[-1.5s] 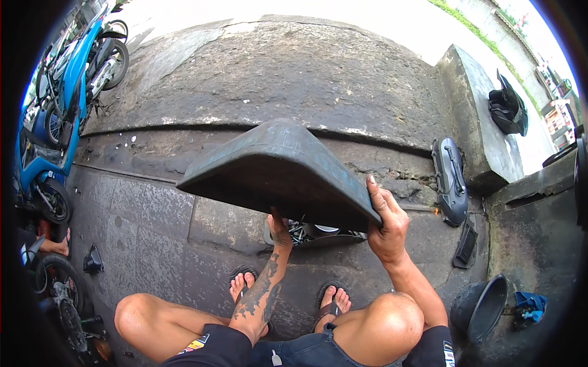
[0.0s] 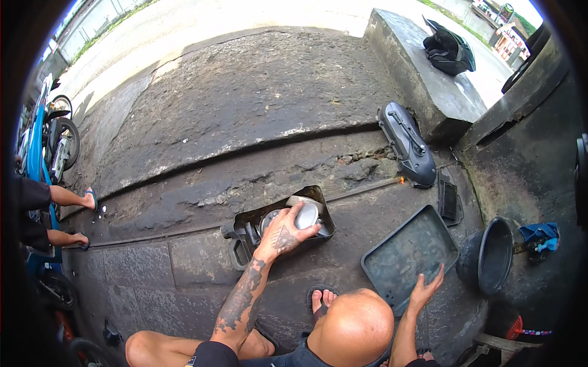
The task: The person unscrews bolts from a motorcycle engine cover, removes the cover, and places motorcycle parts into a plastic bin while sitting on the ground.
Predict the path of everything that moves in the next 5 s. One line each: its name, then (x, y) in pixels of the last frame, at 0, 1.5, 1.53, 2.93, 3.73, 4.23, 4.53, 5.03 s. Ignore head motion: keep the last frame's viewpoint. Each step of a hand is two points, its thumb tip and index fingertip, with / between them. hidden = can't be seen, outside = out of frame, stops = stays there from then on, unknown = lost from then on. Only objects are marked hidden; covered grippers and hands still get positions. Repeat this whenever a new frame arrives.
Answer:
dark green rectangular plastic tray: (410, 258) (414, 255) (414, 255) (364, 178) (425, 216) (241, 174) (169, 270) (186, 256)
metal clutch pulley assembly: (280, 225) (243, 214) (239, 213) hidden (263, 227) (257, 229) (198, 228) (237, 228)
left hand: (317, 228)/(300, 202) (217, 215)/(232, 203) (210, 216)/(229, 202) unknown
right hand: (423, 275)/(444, 265) (292, 221)/(294, 208) (288, 223)/(290, 209) (383, 178)/(373, 161) (459, 239)/(460, 237) (311, 221)/(311, 210) (213, 263)/(210, 252) (310, 241)/(306, 234)

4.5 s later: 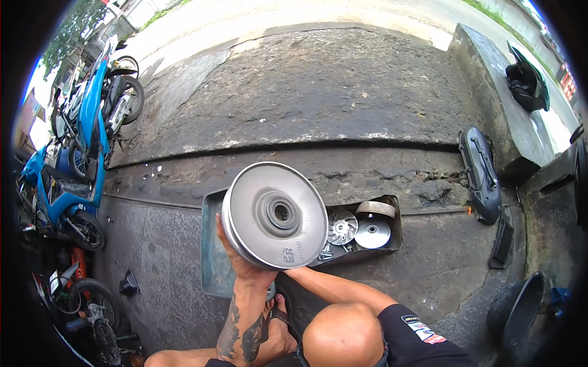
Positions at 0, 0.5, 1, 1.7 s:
dark green rectangular plastic tray: (219, 246) (240, 235) stops
metal clutch pulley assembly: (274, 217) (310, 223) (349, 242) (394, 267)
black cut-open jerrycan parts bin: (354, 232) (354, 232) (357, 223) (447, 247)
left hand: (214, 224)/(256, 200) (296, 216)/(297, 206) (356, 251)/(340, 213) (397, 281)/(392, 241)
right hand: (269, 250)/(268, 238) (376, 252)/(373, 243) (396, 228)/(400, 220) (481, 268)/(486, 266)

